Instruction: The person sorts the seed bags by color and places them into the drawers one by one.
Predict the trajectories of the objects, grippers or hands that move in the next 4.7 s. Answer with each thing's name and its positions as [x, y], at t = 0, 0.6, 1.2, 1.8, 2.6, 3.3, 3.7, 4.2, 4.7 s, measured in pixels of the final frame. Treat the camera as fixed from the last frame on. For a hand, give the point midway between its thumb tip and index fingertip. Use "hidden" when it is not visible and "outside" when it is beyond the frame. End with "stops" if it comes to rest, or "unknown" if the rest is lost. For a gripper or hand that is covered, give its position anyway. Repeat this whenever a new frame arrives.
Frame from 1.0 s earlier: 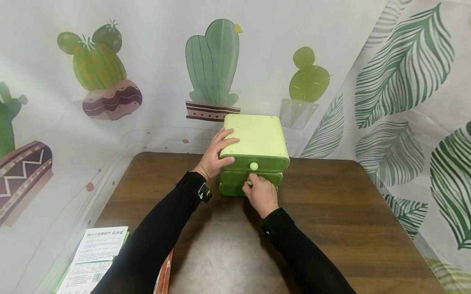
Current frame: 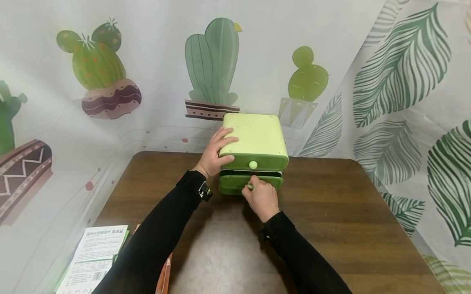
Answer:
green drawer with round knob: [244, 183] [251, 184] [251, 186] [251, 191] [252, 195] stops
left hand: [233, 146] [233, 147] [232, 146] [232, 146] [232, 147] [231, 146] [232, 146] [228, 145] [183, 192]
right hand: [246, 187] [247, 197] [247, 203] [247, 213] [247, 222] [245, 223] [247, 242] [245, 246] [240, 249]

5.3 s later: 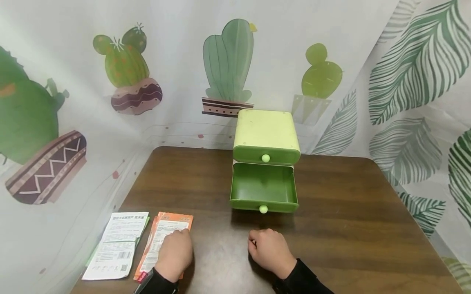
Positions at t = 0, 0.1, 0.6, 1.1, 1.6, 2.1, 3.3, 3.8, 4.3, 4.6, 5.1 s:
orange marigold seed packet: [163, 244] [167, 243] [193, 239] [248, 247] [250, 248] [252, 250] [251, 239] [254, 237] [251, 241] [253, 229] [260, 212]
left hand: [182, 241] [185, 240] [209, 248] [254, 269] [251, 264] [238, 258] [236, 245] [236, 231] [241, 226] [245, 216] [236, 190]
right hand: [247, 242] [247, 244] [250, 243] [257, 244] [257, 242] [257, 261] [265, 242] [262, 235] [260, 234] [259, 253] [273, 232]

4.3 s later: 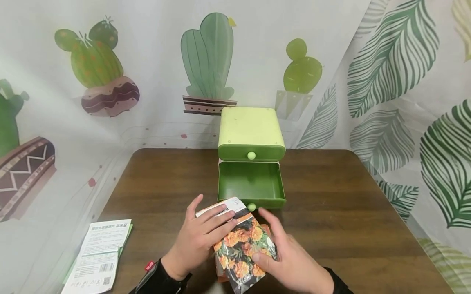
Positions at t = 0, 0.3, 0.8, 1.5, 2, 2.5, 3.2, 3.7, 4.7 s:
orange marigold seed packet: [240, 243] [242, 231] [249, 214] [246, 187] [243, 177] [243, 181] [244, 181] stops
orange marigold seed packet: [221, 269] [221, 269] [221, 269] [221, 269] [221, 269] [221, 269] [221, 269] [221, 269] [243, 253]
left hand: [230, 227] [233, 217] [223, 190] [195, 180] [192, 187] unknown
right hand: [249, 234] [249, 254] [262, 233] [252, 192] [241, 190] [243, 193] [241, 187] [241, 201] [248, 260]

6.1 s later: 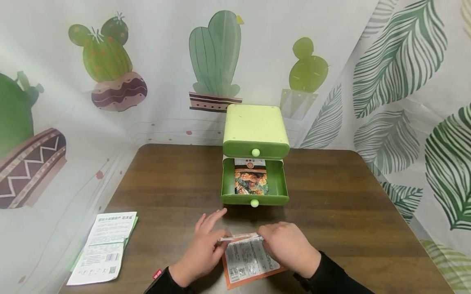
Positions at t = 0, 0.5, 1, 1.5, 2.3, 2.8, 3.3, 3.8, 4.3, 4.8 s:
orange marigold seed packet: [242, 238] [244, 239] [244, 240] [247, 253] [246, 243] [259, 221] [259, 178] [253, 181] [250, 178] [250, 178]
left hand: [226, 241] [221, 232] [220, 225] [227, 238] [221, 240] [215, 231] [201, 216] unknown
right hand: [262, 238] [253, 230] [254, 235] [250, 235] [256, 242] [282, 218] [283, 185] [263, 186] [249, 186] [248, 190]

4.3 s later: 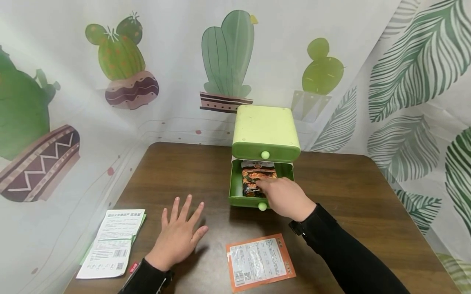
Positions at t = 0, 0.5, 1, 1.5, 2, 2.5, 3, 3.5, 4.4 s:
right hand: [257, 188] [257, 192] [254, 188] [255, 188] [252, 192] [248, 222] [244, 261] [253, 268] [255, 260]

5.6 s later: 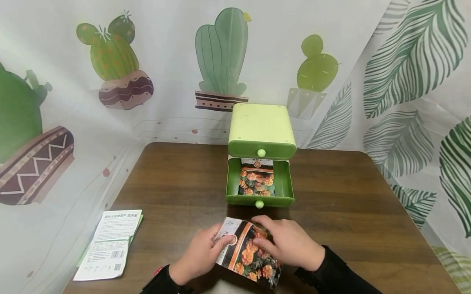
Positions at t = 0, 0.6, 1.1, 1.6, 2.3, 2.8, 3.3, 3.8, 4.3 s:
orange marigold seed packet: [249, 252] [242, 238] [247, 232] [249, 228] [268, 204] [267, 185] [256, 177] stops
left hand: [230, 235] [220, 220] [220, 223] [226, 230] [198, 206] unknown
right hand: [249, 230] [259, 235] [268, 228] [272, 225] [298, 208] [280, 192] [259, 184] [255, 182] [254, 183]

